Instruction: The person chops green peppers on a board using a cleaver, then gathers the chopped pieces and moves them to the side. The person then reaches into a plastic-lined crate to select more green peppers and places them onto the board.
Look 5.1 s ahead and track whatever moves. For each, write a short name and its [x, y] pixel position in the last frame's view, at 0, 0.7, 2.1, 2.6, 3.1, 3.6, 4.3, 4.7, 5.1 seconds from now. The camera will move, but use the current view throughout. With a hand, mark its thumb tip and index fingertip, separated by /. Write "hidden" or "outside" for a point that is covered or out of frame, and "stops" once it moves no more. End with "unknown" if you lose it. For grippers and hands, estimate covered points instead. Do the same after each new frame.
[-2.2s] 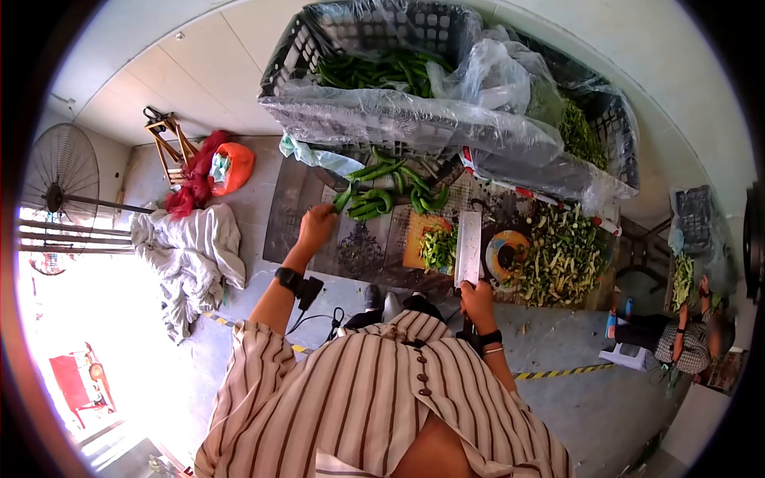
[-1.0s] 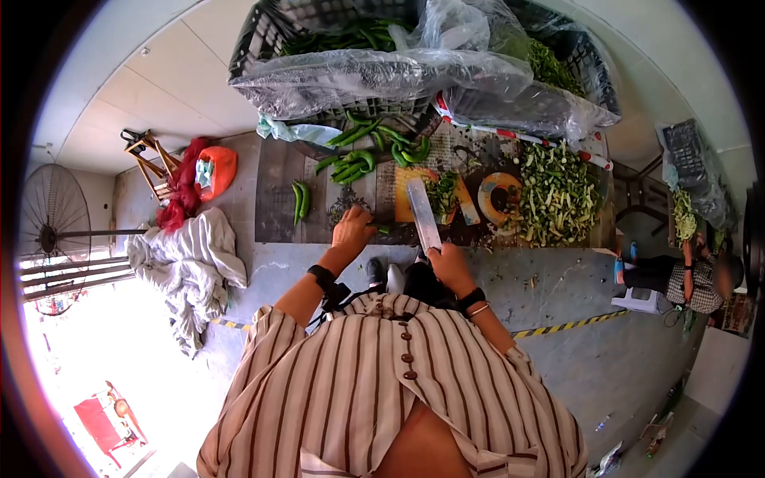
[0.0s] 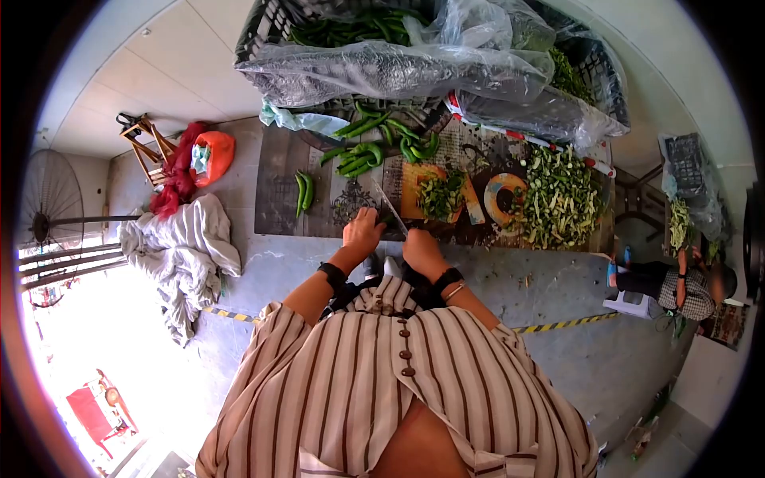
steel cleaver: [392, 209] [389, 200] [462, 204] [414, 214] [408, 213] [408, 215] [407, 218] stops
left hand: [383, 226]/[375, 219] [384, 227]/[378, 219] [384, 217]/[378, 197] [366, 221]/[366, 212] stops
right hand: [406, 244]/[408, 246] [402, 234]/[406, 238] [456, 234]/[459, 249] [422, 232]/[422, 246] [418, 231]/[418, 244] [418, 231]/[421, 247] [418, 235]/[421, 253] stops

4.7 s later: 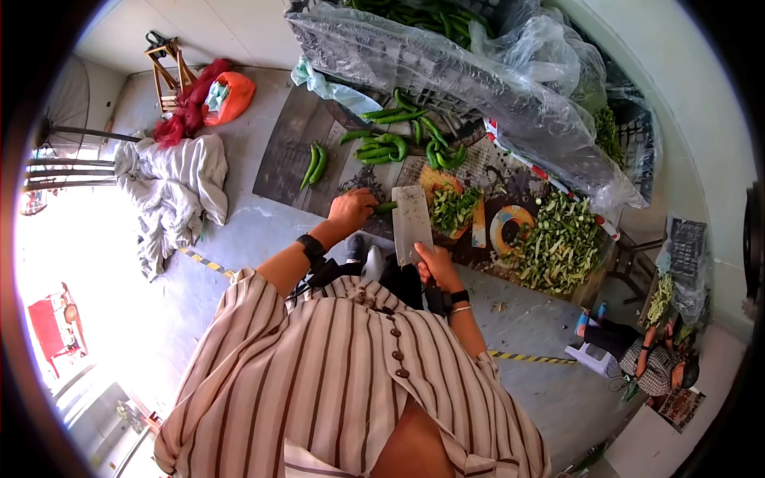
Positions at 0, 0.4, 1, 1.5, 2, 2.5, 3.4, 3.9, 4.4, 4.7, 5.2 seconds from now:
steel cleaver: [411, 223] [410, 225] [405, 226] [402, 225] [396, 228] [391, 226] [378, 224] [368, 226] [442, 218] [436, 220] [427, 218]
left hand: [370, 212]/[374, 204] [371, 211]/[375, 204] [371, 212]/[375, 204] [354, 215]/[353, 205] [355, 212]/[355, 206] [355, 212]/[354, 206] [341, 213]/[343, 207] [341, 212]/[343, 206] [351, 213]/[353, 192] [376, 212]/[381, 193] [376, 218]/[383, 207]
right hand: [418, 242]/[416, 259] [416, 245]/[416, 260] [411, 244]/[410, 261] [408, 244]/[407, 259] [404, 248]/[404, 264] [398, 245]/[398, 263] [384, 242]/[388, 259] [376, 244]/[379, 255] [442, 240]/[437, 255] [435, 249]/[436, 260] [428, 250]/[434, 258]

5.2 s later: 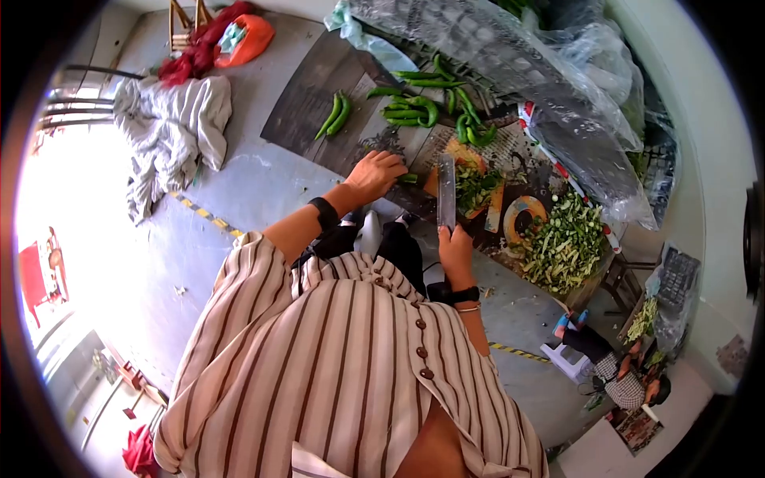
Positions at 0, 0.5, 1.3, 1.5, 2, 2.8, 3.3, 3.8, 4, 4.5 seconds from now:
steel cleaver: [446, 192] [444, 191] [445, 189] [445, 189] [433, 178] [409, 168] [408, 160] stops
right hand: [442, 226]/[446, 234] [441, 225]/[444, 232] [439, 224]/[443, 229] [439, 225]/[443, 230] [438, 210]/[443, 217] [430, 201]/[436, 207] [424, 195]/[433, 202] [419, 186]/[429, 195] [415, 192]/[424, 200] [413, 192]/[422, 202]

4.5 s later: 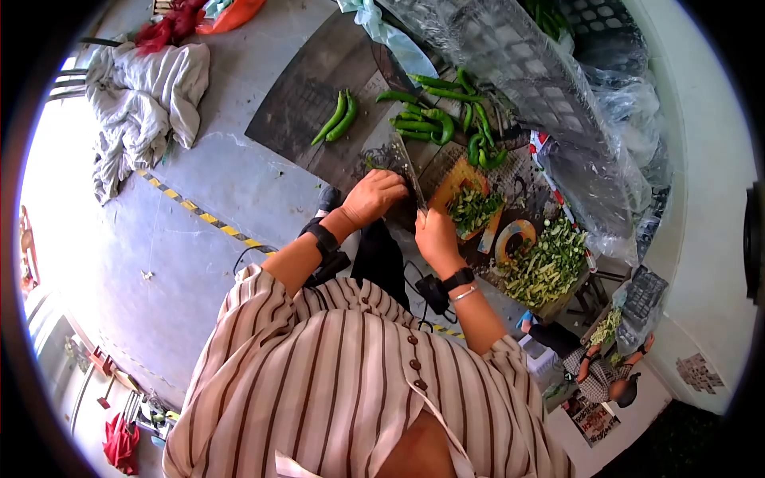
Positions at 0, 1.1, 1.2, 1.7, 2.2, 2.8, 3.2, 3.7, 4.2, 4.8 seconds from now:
steel cleaver: [410, 173] [414, 169] [415, 169] [407, 178] [403, 172] [407, 177] [402, 161] [406, 178] [399, 157] [396, 172]
green pepper: [405, 198] [405, 195] [405, 196] [407, 194] [414, 191] stops
left hand: [399, 197]/[404, 194] [391, 191]/[400, 184] [392, 194]/[400, 187] [392, 192]/[398, 186] [392, 194]/[399, 189] [391, 192]/[396, 186] [391, 191]/[397, 185] [388, 191]/[393, 186] stops
right hand: [416, 214]/[424, 224] [418, 210]/[423, 216] [417, 211]/[423, 217] [418, 215]/[424, 223] [412, 210]/[418, 217] [416, 217]/[427, 226] [410, 201]/[417, 208] [415, 218]/[423, 227] [407, 198]/[414, 206] [409, 212]/[418, 219]

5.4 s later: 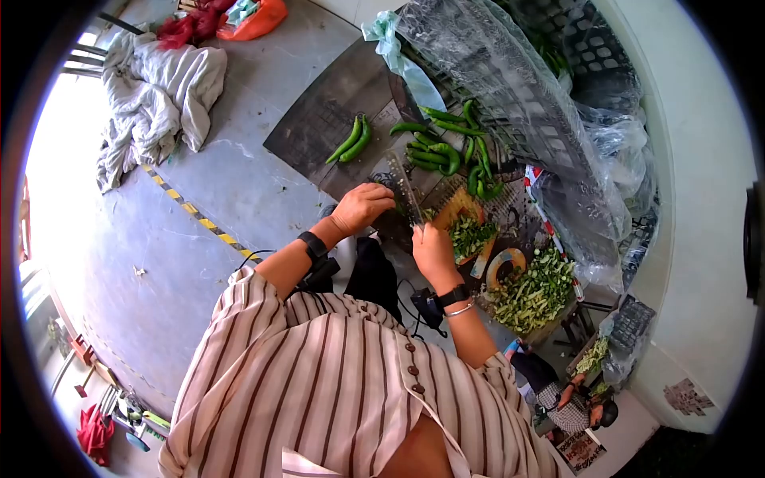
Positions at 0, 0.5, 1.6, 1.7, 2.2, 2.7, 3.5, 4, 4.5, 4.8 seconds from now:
steel cleaver: [404, 189] [392, 174] [392, 170] [394, 169] [390, 187] [389, 171] [393, 180] [386, 178] [383, 179] [391, 182]
green pepper: [423, 214] [412, 206] [392, 205] [392, 206] [411, 211] [410, 204] [409, 208] stops
left hand: [385, 208]/[392, 205] [386, 209]/[391, 207] [376, 203]/[385, 193] [376, 205]/[385, 195] [376, 202]/[383, 198] [379, 201]/[384, 198] [371, 205]/[380, 202] stops
right hand: [413, 228]/[419, 236] [399, 216]/[406, 223] [398, 211]/[404, 217] [398, 211]/[405, 218] [402, 226]/[409, 233] [397, 212]/[404, 219] [406, 222]/[412, 230] [396, 217]/[403, 224] [393, 219]/[401, 225] [402, 224]/[408, 230]

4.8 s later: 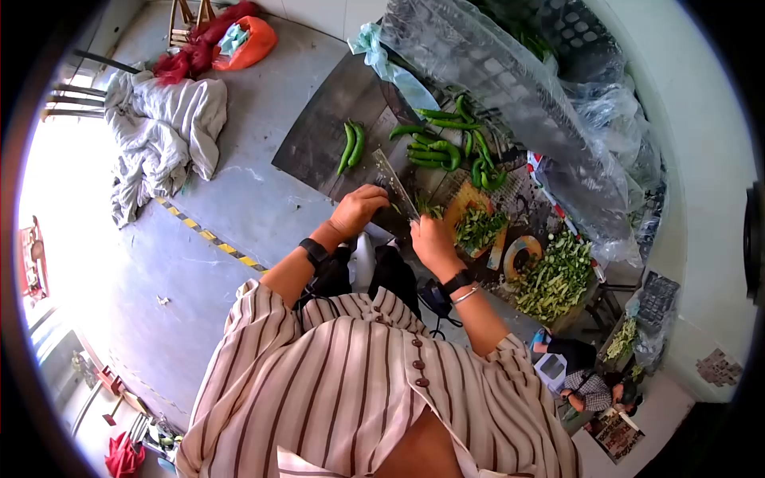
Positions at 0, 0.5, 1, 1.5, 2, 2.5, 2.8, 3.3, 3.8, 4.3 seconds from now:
steel cleaver: [396, 184] [392, 182] [387, 186] [488, 221] [526, 274] [525, 281] [508, 276] stops
green pepper: [421, 209] [422, 206] [422, 210] [421, 209] [448, 216] [491, 234] hidden hidden hidden hidden
left hand: [377, 207]/[385, 204] [376, 208]/[385, 205] [375, 206]/[384, 204] [388, 214]/[401, 181] [427, 216]/[442, 192] [471, 240]/[489, 216] [456, 227]/[468, 205] [427, 159]/[430, 153] [432, 157]/[437, 151] [428, 166]/[437, 149]
right hand: [411, 222]/[418, 228] [407, 220]/[414, 227] [402, 223]/[409, 227] [473, 254]/[471, 262] [505, 296]/[496, 302] [508, 300]/[501, 307] [492, 293]/[486, 298] stops

